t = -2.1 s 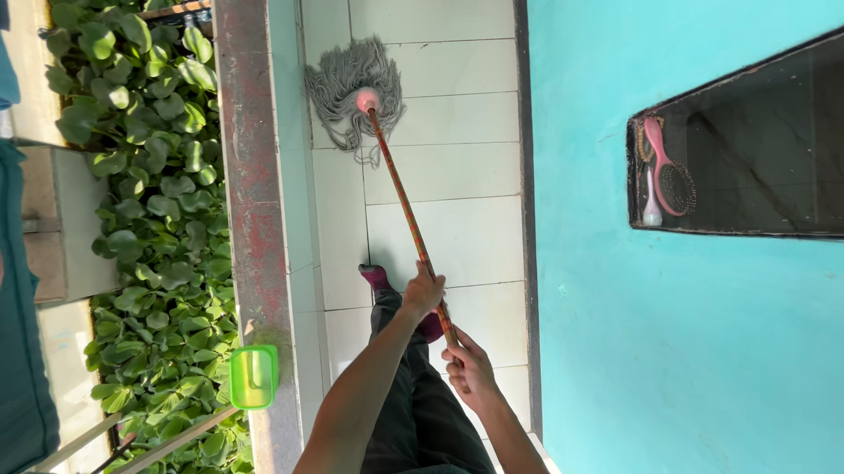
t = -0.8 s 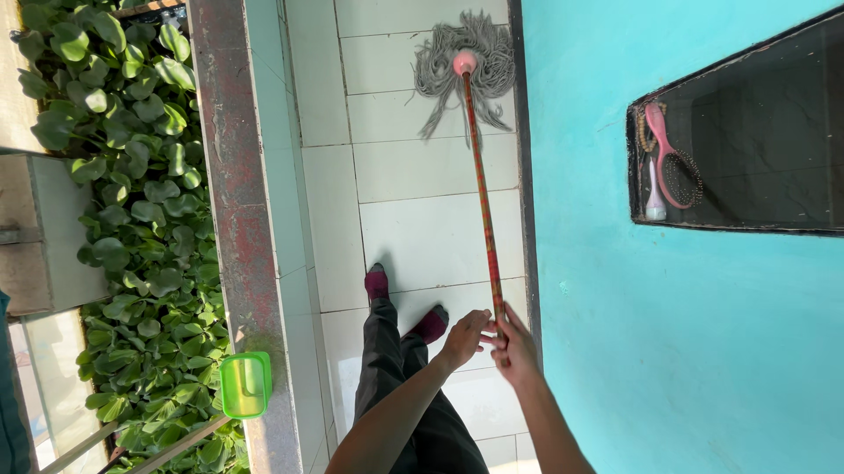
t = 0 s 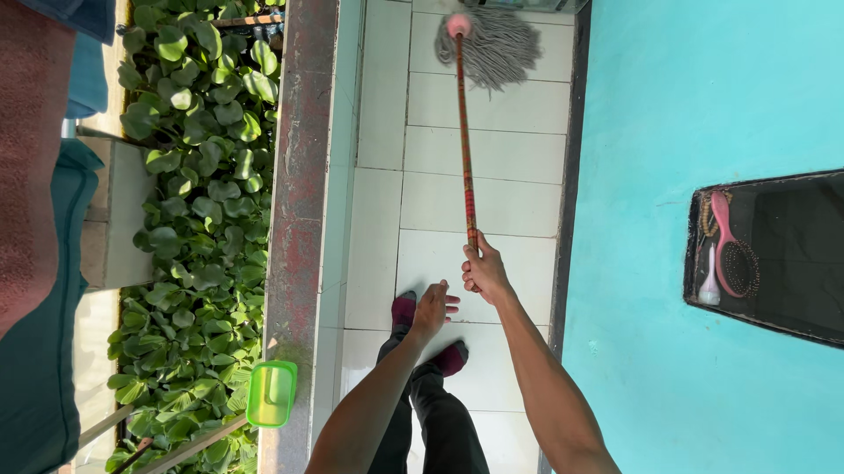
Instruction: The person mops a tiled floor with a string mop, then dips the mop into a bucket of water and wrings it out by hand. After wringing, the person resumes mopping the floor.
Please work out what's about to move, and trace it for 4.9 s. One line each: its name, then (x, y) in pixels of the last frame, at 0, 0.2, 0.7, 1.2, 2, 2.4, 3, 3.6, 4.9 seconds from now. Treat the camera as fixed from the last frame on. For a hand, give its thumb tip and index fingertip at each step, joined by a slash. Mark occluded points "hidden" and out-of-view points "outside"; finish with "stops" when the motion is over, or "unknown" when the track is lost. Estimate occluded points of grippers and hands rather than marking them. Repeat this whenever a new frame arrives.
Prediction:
grey string mop with red patterned handle: (464, 125) (412, 109) (423, 217) (434, 202) (472, 276) (519, 197) (570, 266) (572, 370) (491, 310)
left hand: (443, 281)/(449, 288) (425, 246)/(420, 248) (430, 283)/(420, 283) (434, 258)/(431, 251) (477, 334)/(464, 314) (500, 307)/(496, 296) (537, 338)/(531, 332) outside/(568, 472) (508, 396)/(500, 395)
right hand: (465, 247)/(473, 228) (439, 226)/(442, 212) (448, 411)/(465, 380) (429, 372)/(426, 376) (464, 468)/(472, 451) (502, 333)/(510, 321) (558, 403)/(558, 385) outside outside/(513, 471)

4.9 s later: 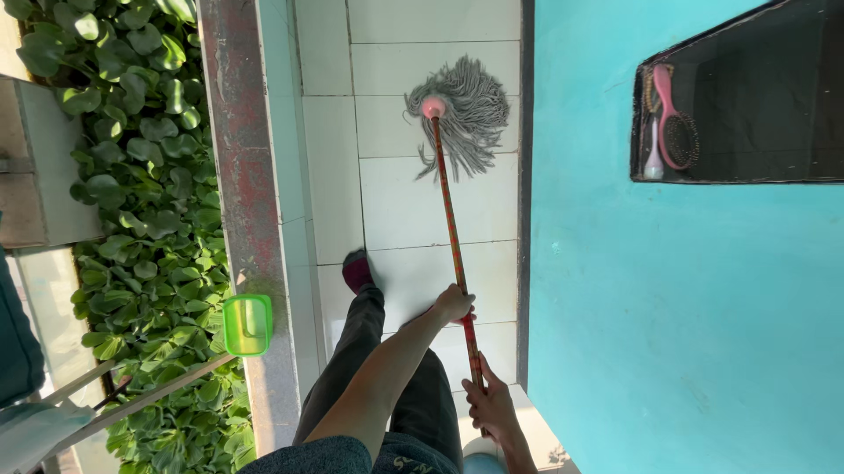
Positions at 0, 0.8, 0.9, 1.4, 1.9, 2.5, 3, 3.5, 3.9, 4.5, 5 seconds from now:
grey string mop with red patterned handle: (450, 217) (352, 203) (363, 233) (376, 253) (467, 210) (473, 284) (521, 303) (523, 365) (426, 373) (486, 323) (459, 306)
left hand: (475, 297)/(468, 299) (396, 292)/(390, 290) (405, 321)/(401, 324) (406, 310)/(404, 322) (465, 266)/(460, 266) (474, 335)/(463, 333) (518, 354)/(507, 349) (530, 434)/(518, 422) (464, 421)/(458, 421) (498, 384)/(477, 351) (469, 376)/(447, 345)
right hand: (464, 386)/(481, 356) (405, 364)/(415, 340) (421, 407)/(430, 382) (428, 407)/(432, 383) (447, 353)/(453, 338) (464, 429)/(469, 414) (526, 451)/(528, 430) outside outside (499, 468)/(501, 445) (470, 452)/(471, 428)

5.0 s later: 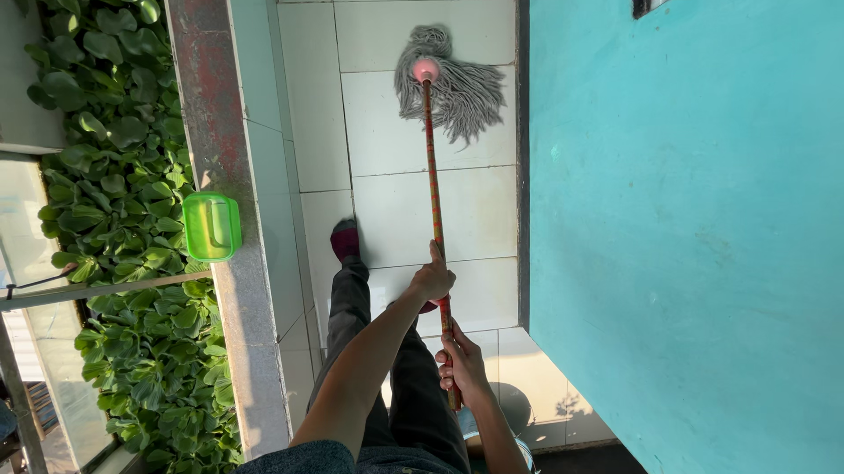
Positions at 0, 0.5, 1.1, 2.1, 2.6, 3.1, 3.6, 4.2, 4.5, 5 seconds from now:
grey string mop with red patterned handle: (434, 188) (388, 218) (496, 200) (353, 171) (296, 64) (300, 77) (349, 255) (418, 271) (493, 267) (474, 295)
left hand: (449, 274)/(425, 244) (434, 281)/(401, 265) (493, 295)/(479, 264) (384, 235)/(385, 252) (341, 164)/(344, 169) (337, 159)/(336, 164) (383, 291)/(380, 300) (433, 296)/(419, 289) (488, 333)/(477, 321) (468, 365)/(458, 362)
right hand: (442, 336)/(446, 317) (452, 353)/(453, 330) (476, 349)/(479, 333) (380, 333)/(390, 313) (329, 202)/(340, 190) (330, 205)/(337, 195) (418, 436)/(426, 410) (437, 454)/(448, 427) (463, 419)/(474, 398) (447, 446)/(457, 427)

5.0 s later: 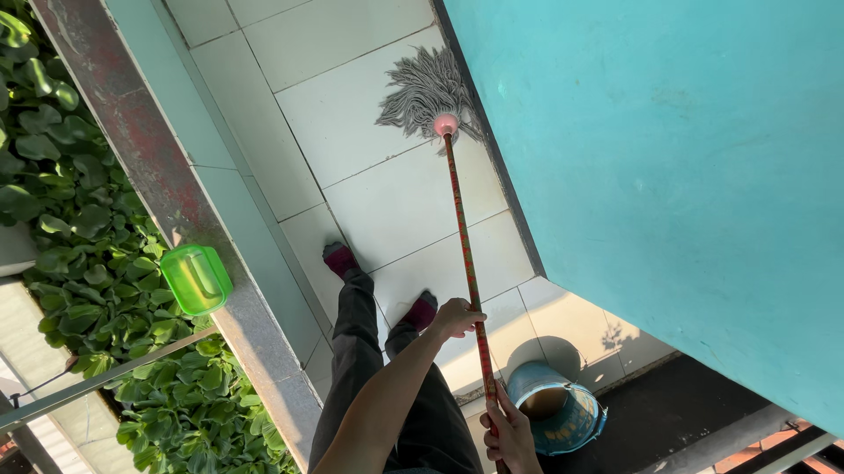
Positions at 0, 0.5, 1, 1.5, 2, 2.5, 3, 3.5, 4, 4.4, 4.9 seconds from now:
grey string mop with red patterned handle: (467, 248) (412, 85) (390, 142) (402, 95) outside (355, 18) (296, 85) outside (253, 134) (188, 49) outside
left hand: (486, 317)/(477, 318) (442, 202)/(449, 217) (427, 231)/(438, 240) (455, 204)/(458, 202) (436, 30)/(435, 34) (449, 104)/(454, 115) (404, 165)/(406, 171) (245, 101)/(279, 112) (345, 186)/(354, 197) (309, 144)/(313, 145) (253, 121)/(275, 126)
right hand: (490, 400)/(495, 379) (443, 207)/(440, 191) (424, 272)/(423, 262) (459, 256)/(465, 226) (438, 36)/(432, 6) (470, 148)/(466, 116) (415, 214)/(415, 184) (243, 98)/(245, 64) (365, 258)/(373, 227) (305, 166)/(317, 148) (263, 111)/(268, 119)

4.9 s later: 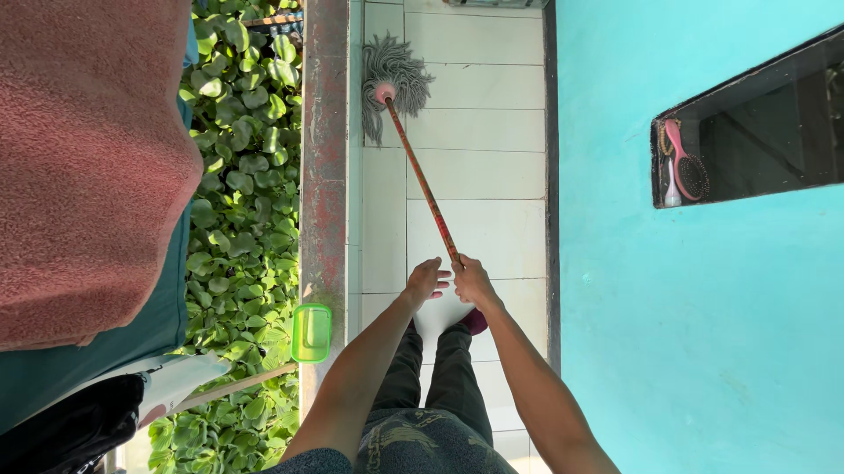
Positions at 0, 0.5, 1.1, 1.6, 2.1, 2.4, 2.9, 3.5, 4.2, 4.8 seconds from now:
grey string mop with red patterned handle: (415, 166) (443, 247) (441, 165) (455, 266) (442, 159) (465, 208) (496, 274) (522, 202) (503, 215) (488, 215)
left hand: (438, 259)/(442, 261) (472, 313)/(473, 313) (457, 231)/(454, 231) (478, 332)/(477, 338) (457, 256)/(460, 261) (477, 283)/(479, 294) (499, 315)/(502, 335) (518, 278)/(517, 285) (504, 294)/(499, 286) (505, 300)/(498, 292)
right hand: (455, 264)/(453, 266) (504, 371)/(496, 364) (478, 258)/(466, 259) (492, 402)/(497, 385) (466, 253)/(459, 252) (500, 310)/(493, 311) (519, 375)/(508, 387) (503, 384)/(522, 360) (501, 390)/(515, 365) (506, 335)/(512, 316)

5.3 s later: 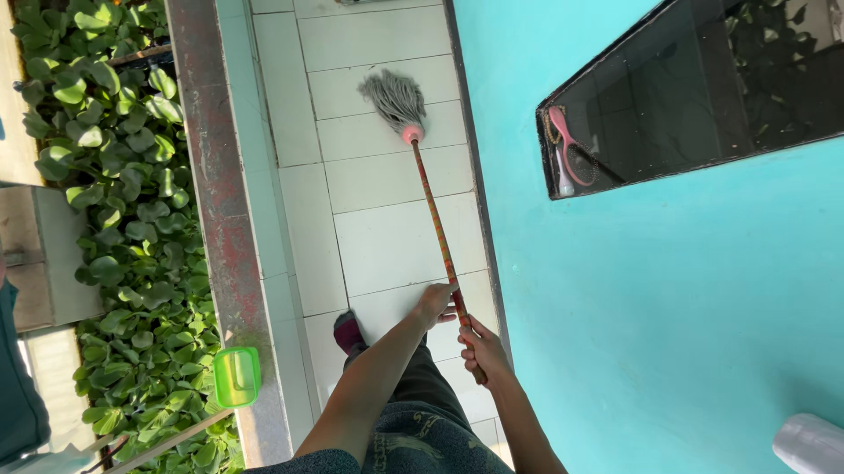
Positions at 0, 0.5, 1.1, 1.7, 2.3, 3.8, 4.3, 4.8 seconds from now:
grey string mop with red patterned handle: (435, 215) (465, 227) (478, 183) (469, 213) (461, 170) (478, 354) (510, 371) (512, 322)
left hand: (457, 284)/(459, 290) (473, 285)/(471, 277) (483, 267)/(489, 269) (491, 289)/(494, 298) (465, 295)/(467, 296) (479, 404)/(477, 404) (513, 433)/(507, 430) (505, 424)/(502, 419)
right hand: (462, 330)/(463, 315) (494, 331)/(486, 326) (504, 273)/(503, 261) (501, 312)/(503, 296) (484, 265)/(484, 258) outside outside (534, 421)/(539, 398)

